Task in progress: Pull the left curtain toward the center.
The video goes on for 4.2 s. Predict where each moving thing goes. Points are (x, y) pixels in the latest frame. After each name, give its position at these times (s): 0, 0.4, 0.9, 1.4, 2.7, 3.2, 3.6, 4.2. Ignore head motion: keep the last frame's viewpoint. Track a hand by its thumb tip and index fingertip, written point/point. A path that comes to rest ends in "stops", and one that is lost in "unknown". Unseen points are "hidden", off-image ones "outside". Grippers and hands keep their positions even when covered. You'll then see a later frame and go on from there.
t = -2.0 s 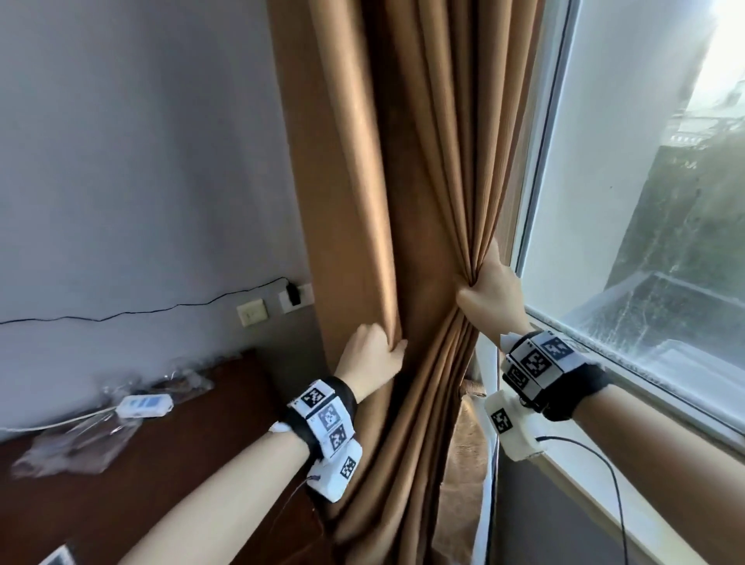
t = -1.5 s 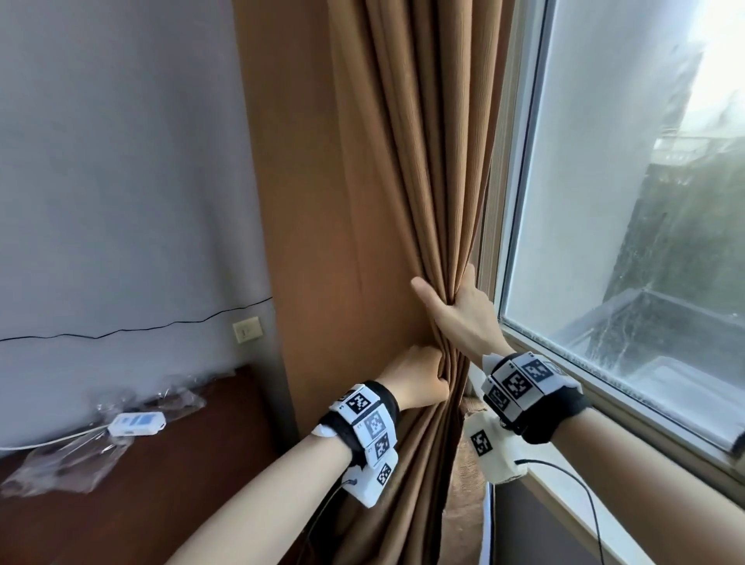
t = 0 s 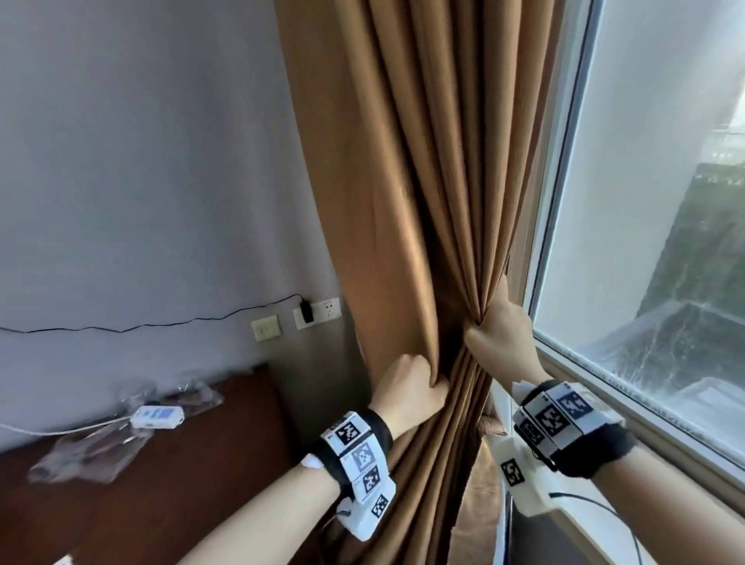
brown curtain: (433, 274) (428, 267) (429, 258) (427, 282) (443, 262) (442, 278) (420, 283) (423, 269)
left hand: (442, 375)/(425, 388) (482, 397)/(469, 374) (318, 324)/(304, 298) (337, 317)/(332, 309) (374, 348)/(394, 327) (372, 306)/(377, 299) (365, 321)/(366, 330) (459, 288)/(426, 301)
right hand: (475, 326)/(480, 290) (437, 313)/(479, 280) (486, 334)/(484, 292) (482, 329)/(484, 289) (486, 337)/(485, 288) (479, 331)/(480, 285) (464, 337)/(467, 295) (423, 346)/(443, 288)

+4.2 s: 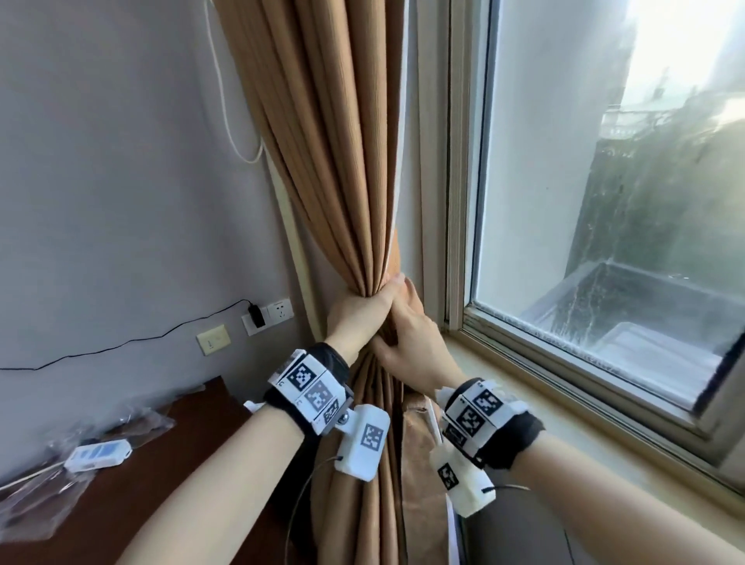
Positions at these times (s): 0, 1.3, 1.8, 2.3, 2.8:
brown curtain: (365, 256) (381, 247) (366, 248) (367, 236) (376, 234)
brown fabric tieback strap: (421, 483) (385, 465) (360, 381) (382, 384) (390, 351)
left hand: (402, 271)/(373, 287) (396, 278)/(381, 289) (384, 285)/(377, 300) (391, 278)/(393, 306) (406, 277)/(407, 286)
right hand: (374, 332)/(387, 273) (376, 394)/(366, 404) (368, 387)/(353, 368) (371, 364)/(440, 291) (385, 319)/(409, 279)

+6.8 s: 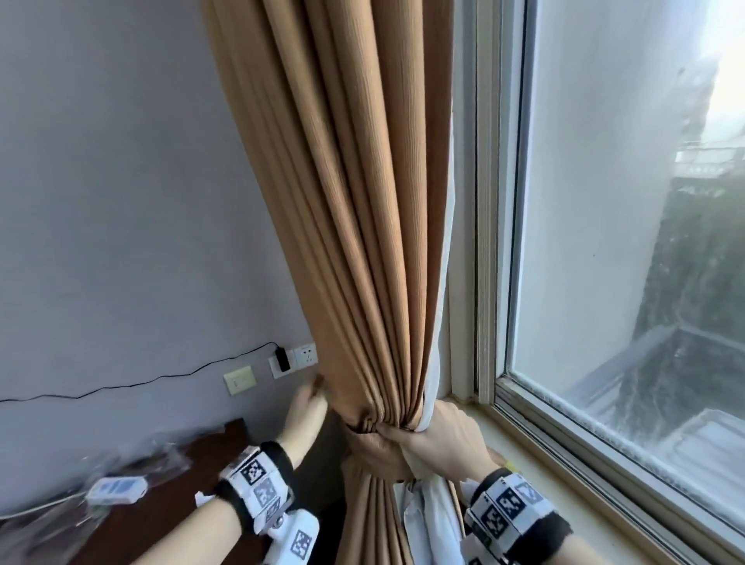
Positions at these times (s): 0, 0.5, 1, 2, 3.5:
brown curtain: (370, 285) (369, 303) (374, 298) (386, 313) (362, 310)
brown fabric tieback strap: (382, 454) (385, 451) (427, 458) (417, 465) (403, 444)
left hand: (332, 383)/(338, 376) (408, 455)/(381, 428) (426, 439)/(385, 422) (420, 442)/(398, 434) (372, 439)/(360, 411)
right hand: (379, 424)/(409, 417) (373, 424)/(394, 406) (442, 466)/(429, 412) (433, 467)/(444, 471) (462, 457)/(453, 417)

